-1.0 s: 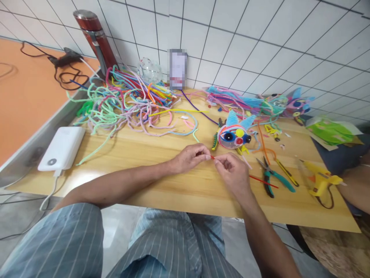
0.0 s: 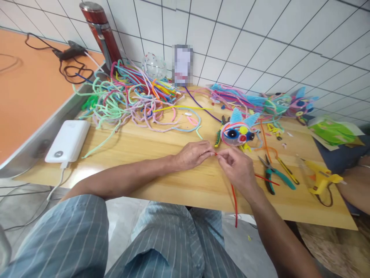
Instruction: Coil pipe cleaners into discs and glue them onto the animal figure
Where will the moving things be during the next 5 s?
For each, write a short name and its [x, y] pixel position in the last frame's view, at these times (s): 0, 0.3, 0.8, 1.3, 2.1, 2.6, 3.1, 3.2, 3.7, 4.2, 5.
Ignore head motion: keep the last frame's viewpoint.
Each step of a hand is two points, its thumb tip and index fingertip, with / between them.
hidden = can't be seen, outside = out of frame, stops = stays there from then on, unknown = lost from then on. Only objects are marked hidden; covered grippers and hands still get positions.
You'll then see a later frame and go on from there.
red pipe cleaner: [234, 192] [214, 185] [227, 186] [226, 186] [233, 187] [201, 177] [223, 180] [223, 181] [200, 176] [222, 177] [217, 180]
left hand: [214, 154]/[213, 158] [217, 146]/[211, 151] [220, 153]/[215, 154] [220, 151]/[212, 152] [216, 153]/[212, 153] [213, 136]/[209, 141] [214, 145]/[211, 145] [214, 147]/[211, 147] [213, 132]/[208, 139] [215, 143]/[211, 145] [215, 143]/[212, 144]
right hand: [220, 156]/[218, 158] [214, 150]/[215, 152] [219, 154]/[220, 156] [218, 153]/[219, 156] [220, 155]/[219, 157] [212, 142]/[213, 143] [215, 148]/[217, 151] [215, 149]/[217, 152] [211, 140]/[212, 143] [214, 147]/[216, 149] [214, 148]/[215, 150]

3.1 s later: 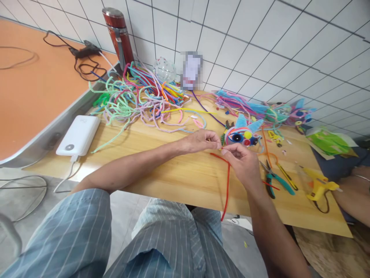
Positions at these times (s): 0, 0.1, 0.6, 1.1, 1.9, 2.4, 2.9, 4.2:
red pipe cleaner: [228, 181] [229, 181] [207, 176] [228, 178] [223, 180] [208, 173] [223, 176] [252, 183]
left hand: [222, 147]/[218, 147] [221, 149]/[217, 149] [221, 134]/[215, 141] [222, 145]/[218, 147] [223, 145]/[219, 145] [220, 135]/[213, 141] [221, 143]/[218, 146] [221, 149]/[219, 150]
right hand: [222, 150]/[223, 153] [222, 151]/[223, 153] [218, 142]/[218, 145] [221, 149]/[222, 150] [221, 150]/[221, 152] [215, 141]/[215, 144] [220, 146]/[220, 149] [226, 149]/[224, 150]

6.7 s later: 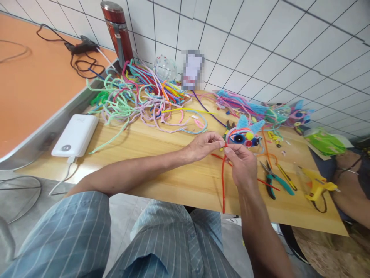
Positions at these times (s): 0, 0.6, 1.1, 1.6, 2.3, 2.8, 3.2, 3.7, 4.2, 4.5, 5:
red pipe cleaner: [223, 176] [221, 180] [216, 175] [224, 177] [229, 177] [216, 173] [232, 176] [231, 176] [214, 176] [211, 176] [219, 178]

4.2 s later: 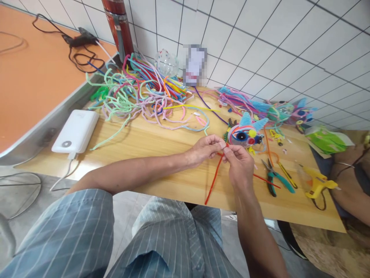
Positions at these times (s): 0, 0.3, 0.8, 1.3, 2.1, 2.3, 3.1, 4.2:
red pipe cleaner: [216, 173] [213, 173] [221, 175] [224, 177] [231, 180] [233, 180] [233, 180] [229, 174]
left hand: [229, 145]/[221, 147] [228, 145]/[220, 148] [232, 148]/[225, 149] [228, 152]/[224, 152] [229, 154]/[223, 156] [228, 155]/[222, 156] [230, 155]/[225, 157] [229, 148]/[223, 151]
right hand: [223, 148]/[226, 149] [223, 148]/[224, 151] [229, 149]/[230, 151] [228, 153]/[227, 153] [228, 155]/[228, 153] [228, 155]/[227, 152] [228, 155]/[229, 158] [225, 151]/[227, 151]

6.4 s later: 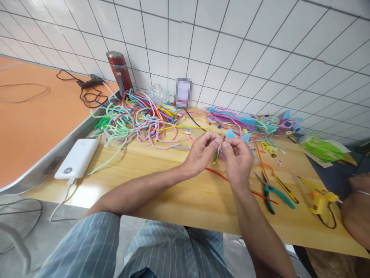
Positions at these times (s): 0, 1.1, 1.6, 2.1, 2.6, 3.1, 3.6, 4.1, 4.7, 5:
red pipe cleaner: [223, 141] [231, 163] [225, 165] [236, 166] [231, 166] [220, 154] [232, 166] [220, 152] [216, 130] [223, 152]
left hand: [224, 138]/[219, 144] [220, 127]/[215, 132] [215, 123]/[209, 132] [221, 129]/[214, 134] [220, 128]/[213, 133] [214, 124]/[208, 132] [215, 128]/[211, 134] [214, 123]/[208, 133] [214, 130]/[211, 135] [217, 126]/[211, 133]
right hand: [224, 142]/[223, 145] [215, 131]/[217, 134] [213, 130]/[213, 133] [217, 134]/[218, 137] [216, 131]/[216, 134] [213, 130]/[212, 133] [218, 132]/[216, 136] [212, 131]/[212, 132] [218, 132]/[217, 135] [216, 130]/[216, 131]

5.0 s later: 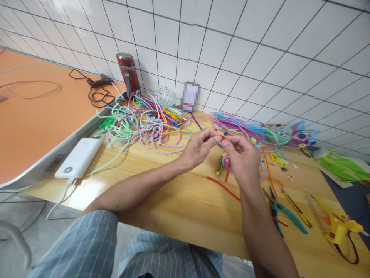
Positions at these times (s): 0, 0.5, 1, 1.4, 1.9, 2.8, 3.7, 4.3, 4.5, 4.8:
red pipe cleaner: [229, 165] [224, 143] [227, 165] [235, 179] [223, 141] [221, 140] [235, 176] [239, 181] [234, 172] [225, 159]
left hand: [224, 137]/[217, 143] [227, 143]/[220, 146] [228, 137]/[219, 143] [224, 140]/[221, 144] [224, 138]/[221, 143] [222, 135]/[215, 142] [223, 139]/[218, 144] [231, 145]/[222, 146] [227, 141]/[218, 144] [222, 136]/[213, 142]
right hand: [223, 140]/[222, 141] [227, 143]/[226, 147] [224, 141]/[223, 141] [226, 142]/[226, 146] [224, 142]/[224, 145] [221, 141]/[219, 144] [223, 143]/[222, 147] [226, 146]/[225, 150] [223, 144]/[223, 147] [218, 139]/[218, 143]

